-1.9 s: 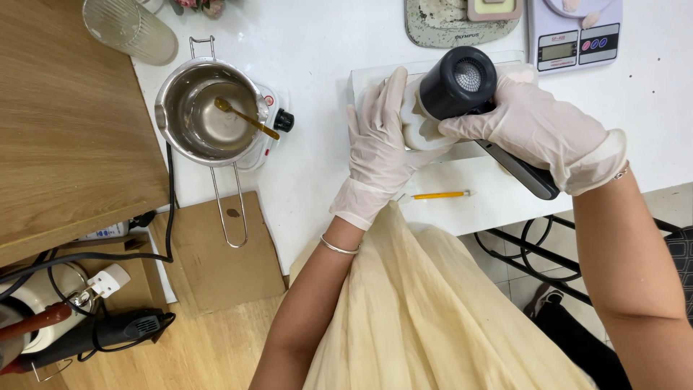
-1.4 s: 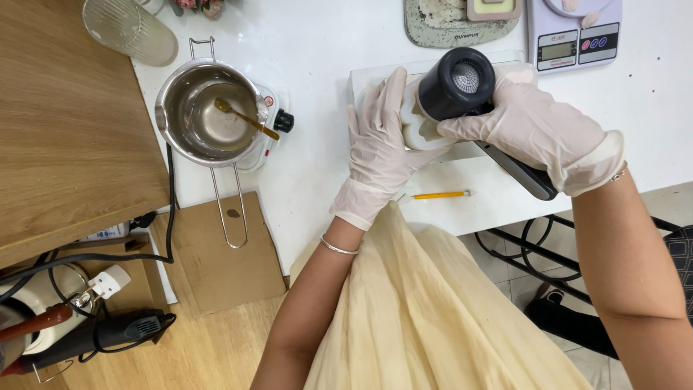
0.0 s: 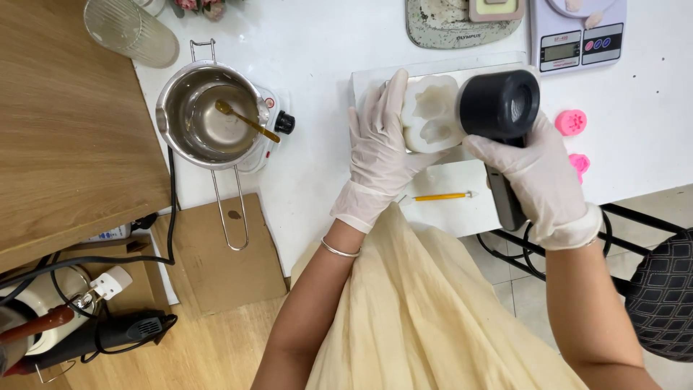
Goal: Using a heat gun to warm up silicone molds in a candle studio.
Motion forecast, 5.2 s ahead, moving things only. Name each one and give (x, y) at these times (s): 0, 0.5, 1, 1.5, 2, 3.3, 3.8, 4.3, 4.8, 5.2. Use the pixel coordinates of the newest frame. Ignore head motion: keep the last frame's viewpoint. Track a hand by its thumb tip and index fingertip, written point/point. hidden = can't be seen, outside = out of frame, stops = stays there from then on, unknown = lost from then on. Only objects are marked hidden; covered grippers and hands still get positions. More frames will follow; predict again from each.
black handheld heat gun: (499, 115) (491, 142) (499, 164) (472, 140) (463, 143) (467, 139) (476, 121) (495, 101) (486, 105) (479, 103)
right hand: (465, 143)/(476, 116) (456, 162)/(471, 133) (458, 187)/(477, 157) (436, 165)/(484, 115) (438, 165)/(475, 129) (449, 165)/(494, 109) (452, 147)/(490, 108) (474, 130)/(479, 125) (467, 130)/(480, 140) (448, 146)/(482, 116)

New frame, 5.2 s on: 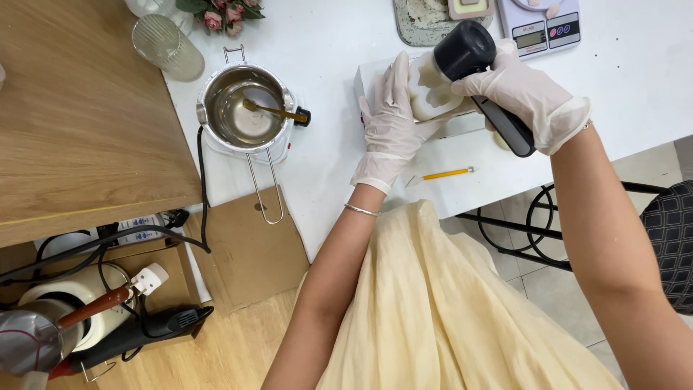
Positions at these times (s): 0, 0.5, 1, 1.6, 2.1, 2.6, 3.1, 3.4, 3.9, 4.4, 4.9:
black handheld heat gun: (470, 60) (459, 68) (457, 68) (457, 70) (462, 66) (479, 92) (469, 106) (469, 107) (469, 107) (452, 119) (447, 121)
left hand: (453, 121)/(401, 53) (453, 123)/(401, 56) (452, 123)/(402, 57) (451, 125)/(401, 59) (452, 124)/(402, 57) (453, 126)/(402, 57) (448, 129)/(402, 55) (445, 129)/(401, 55) (444, 126)/(402, 53) (429, 117)/(402, 53) (424, 113)/(401, 53)
right hand: (451, 95)/(474, 75) (447, 96)/(460, 79) (449, 95)/(464, 70) (447, 98)/(461, 85) (450, 98)/(460, 79) (456, 115)/(468, 101) (443, 120)/(462, 100) (442, 120)/(463, 99) (442, 120)/(462, 101) (427, 129)/(474, 91) (424, 133)/(474, 91)

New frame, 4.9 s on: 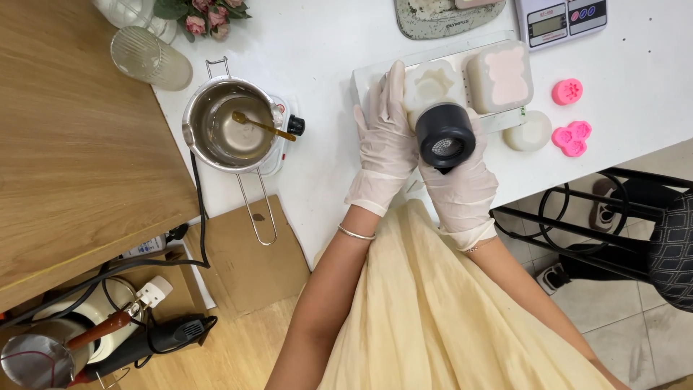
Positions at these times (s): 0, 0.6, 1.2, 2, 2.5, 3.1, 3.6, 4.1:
black handheld heat gun: (445, 141) (440, 113) (439, 103) (466, 86) (476, 105) (503, 151) (513, 195) (493, 200)
white silicone mold with open cavity: (431, 88) (431, 88) (431, 88) (431, 88) (431, 88) (430, 100) (424, 144) (369, 200)
left hand: (422, 127)/(395, 66) (423, 126)/(397, 69) (432, 128)/(396, 69) (449, 137)/(393, 66) (451, 139)/(394, 66) (454, 140)/(392, 57) (445, 170)/(402, 104) (386, 210)/(364, 174)
right hand: (420, 152)/(474, 110) (420, 135)/(465, 83) (422, 127)/(460, 97) (445, 109)/(451, 80) (451, 122)/(464, 96) (474, 168)/(488, 142) (505, 212)/(484, 188) (480, 231)/(476, 182)

